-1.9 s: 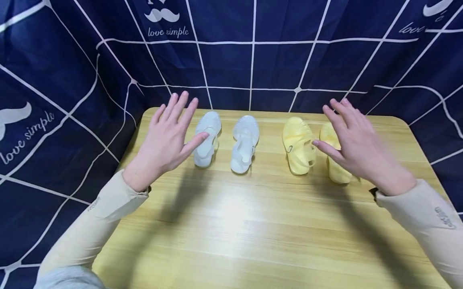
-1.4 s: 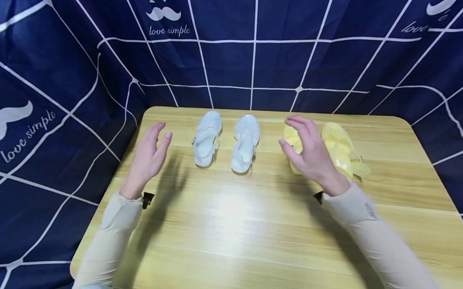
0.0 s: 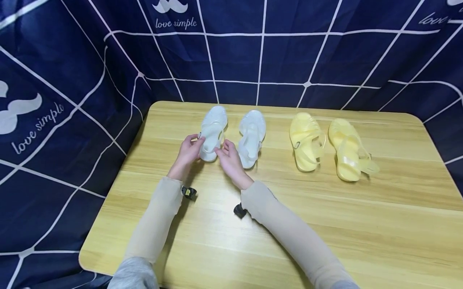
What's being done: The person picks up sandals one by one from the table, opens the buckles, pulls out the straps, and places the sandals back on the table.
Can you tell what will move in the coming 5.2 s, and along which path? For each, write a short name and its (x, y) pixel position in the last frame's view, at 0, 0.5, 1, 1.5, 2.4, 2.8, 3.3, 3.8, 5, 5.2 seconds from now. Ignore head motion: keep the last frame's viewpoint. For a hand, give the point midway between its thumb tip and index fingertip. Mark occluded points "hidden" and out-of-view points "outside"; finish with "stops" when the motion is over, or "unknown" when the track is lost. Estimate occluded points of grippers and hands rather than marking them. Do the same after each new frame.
white translucent sandal: (213, 134) (213, 134) (213, 134) (213, 136) (212, 133) (214, 126) (225, 122) (247, 127) (279, 153) (281, 155)
left hand: (207, 136) (209, 136) (211, 136) (211, 140) (209, 139) (209, 136) (216, 136) (237, 145) (267, 166) (270, 168)
right hand: (227, 143) (225, 143) (224, 143) (224, 143) (225, 141) (231, 136) (247, 128) (262, 130) (290, 160) (292, 163)

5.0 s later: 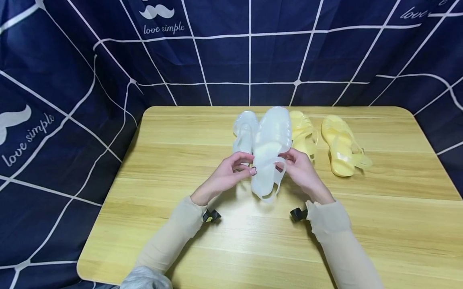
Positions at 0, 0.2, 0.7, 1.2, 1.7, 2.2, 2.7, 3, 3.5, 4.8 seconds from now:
white translucent sandal: (270, 153) (272, 155) (274, 166) (271, 178) (270, 182) stops
left hand: (261, 165) (264, 168) (269, 180) (269, 189) (268, 190) (267, 191) (268, 192) (268, 191) (269, 191) (268, 198)
right hand: (283, 159) (286, 162) (287, 174) (285, 185) (285, 187) (284, 188) (287, 187) (292, 181) (290, 166) (269, 195)

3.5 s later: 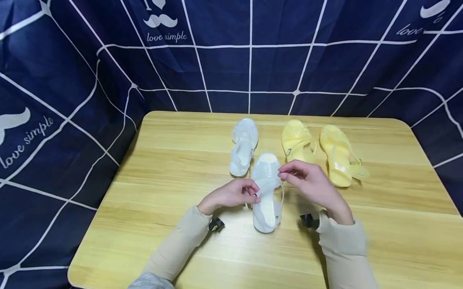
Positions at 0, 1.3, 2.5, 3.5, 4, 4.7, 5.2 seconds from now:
right hand: (287, 175) (266, 203) (265, 207) (268, 206) (267, 208) (271, 207) (267, 205)

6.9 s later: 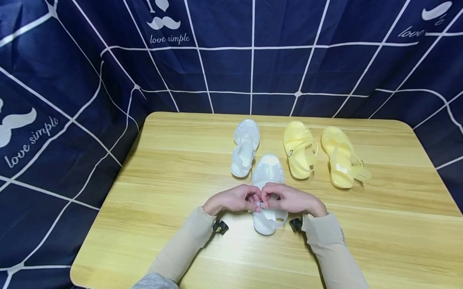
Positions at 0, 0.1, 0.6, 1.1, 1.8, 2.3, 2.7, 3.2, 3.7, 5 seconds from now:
right hand: (272, 206) (271, 206) (269, 206) (271, 206) (271, 203) (268, 200) (267, 198) (269, 193) (267, 191) (269, 200)

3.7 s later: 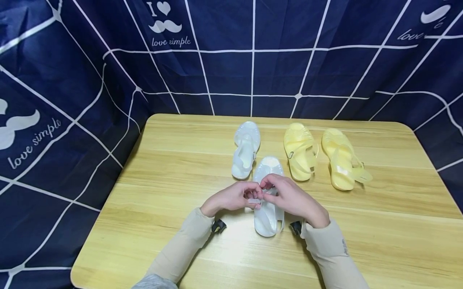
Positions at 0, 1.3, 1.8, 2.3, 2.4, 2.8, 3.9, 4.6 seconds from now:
right hand: (267, 193) (269, 202) stops

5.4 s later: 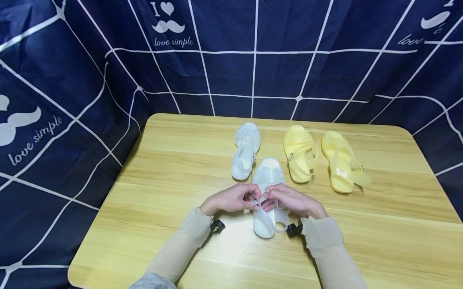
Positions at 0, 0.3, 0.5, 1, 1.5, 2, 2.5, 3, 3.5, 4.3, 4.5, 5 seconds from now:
left hand: (265, 207) (264, 207) (264, 206) (264, 206) (263, 207) (260, 206) (263, 204) (262, 204) (262, 202) (262, 203) (262, 201) (262, 199)
right hand: (272, 201) (272, 201) (272, 200) (273, 197) (275, 198) (277, 192) (279, 196) (281, 206) (272, 202) (272, 194) (275, 193) (282, 198)

